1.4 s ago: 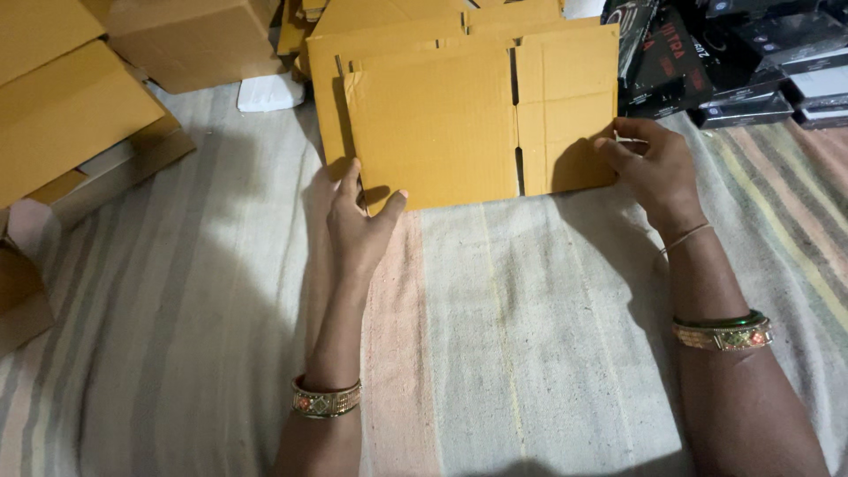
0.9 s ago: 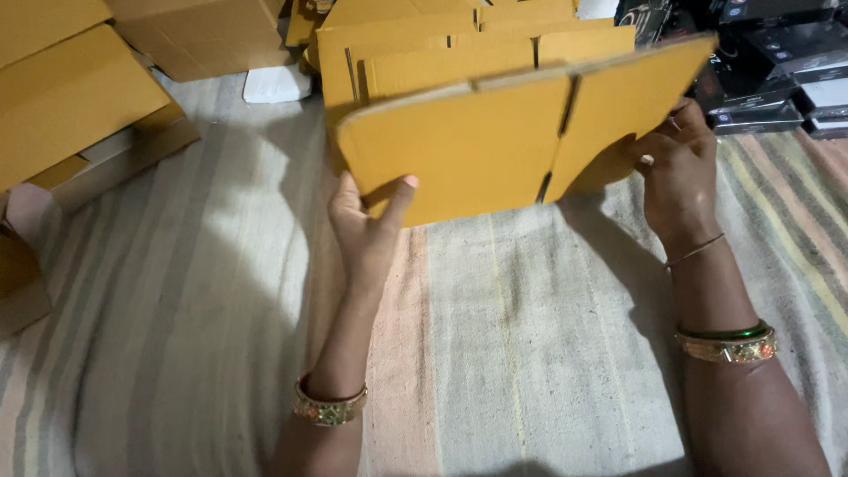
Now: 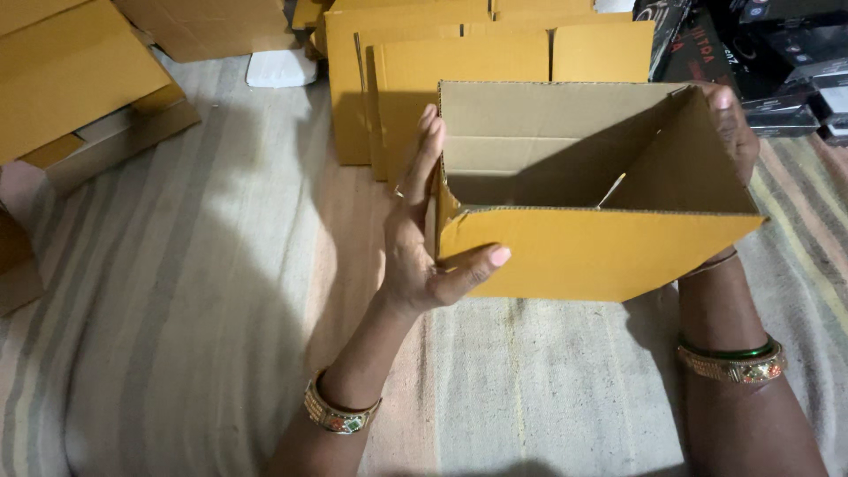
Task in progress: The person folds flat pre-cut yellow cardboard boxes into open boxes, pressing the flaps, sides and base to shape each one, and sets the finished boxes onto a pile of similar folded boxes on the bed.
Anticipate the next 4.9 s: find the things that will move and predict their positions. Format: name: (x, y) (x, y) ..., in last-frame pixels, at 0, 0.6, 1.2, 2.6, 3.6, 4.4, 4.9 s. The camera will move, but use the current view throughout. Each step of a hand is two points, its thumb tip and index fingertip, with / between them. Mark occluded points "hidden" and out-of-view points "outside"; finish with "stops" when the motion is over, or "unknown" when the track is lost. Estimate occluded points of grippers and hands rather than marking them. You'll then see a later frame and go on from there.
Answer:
yellow cardboard box: (580, 193) (572, 199) (572, 203) (574, 205) (559, 227) stops
left hand: (498, 246)/(430, 134) (500, 246)/(502, 206) (480, 231)/(491, 218) (483, 231)/(493, 220) (468, 194)/(421, 119) (460, 196)/(469, 188) (463, 199)/(469, 186)
right hand: (725, 107)/(687, 101) (614, 162)/(632, 102) (675, 108)/(664, 111) (699, 102)/(674, 141) (659, 163)/(634, 158) (639, 205)/(622, 187) (625, 204)/(619, 188)

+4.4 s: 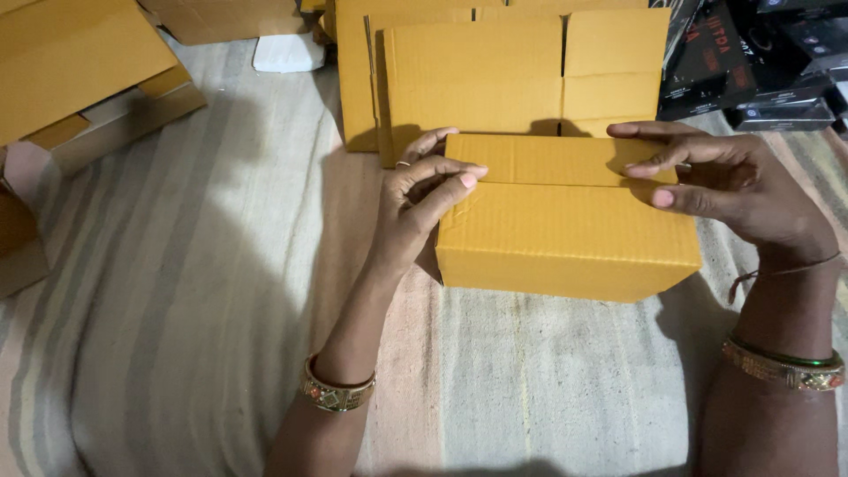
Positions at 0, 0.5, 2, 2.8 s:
yellow cardboard box: (566, 215) (564, 215) (558, 216) (536, 204)
left hand: (468, 184)/(477, 176) (471, 187)/(477, 174) (468, 185)/(481, 155) (446, 194)/(439, 148)
right hand: (650, 196)/(632, 178) (636, 195)/(630, 178) (549, 223)/(529, 174) (591, 148)/(566, 114)

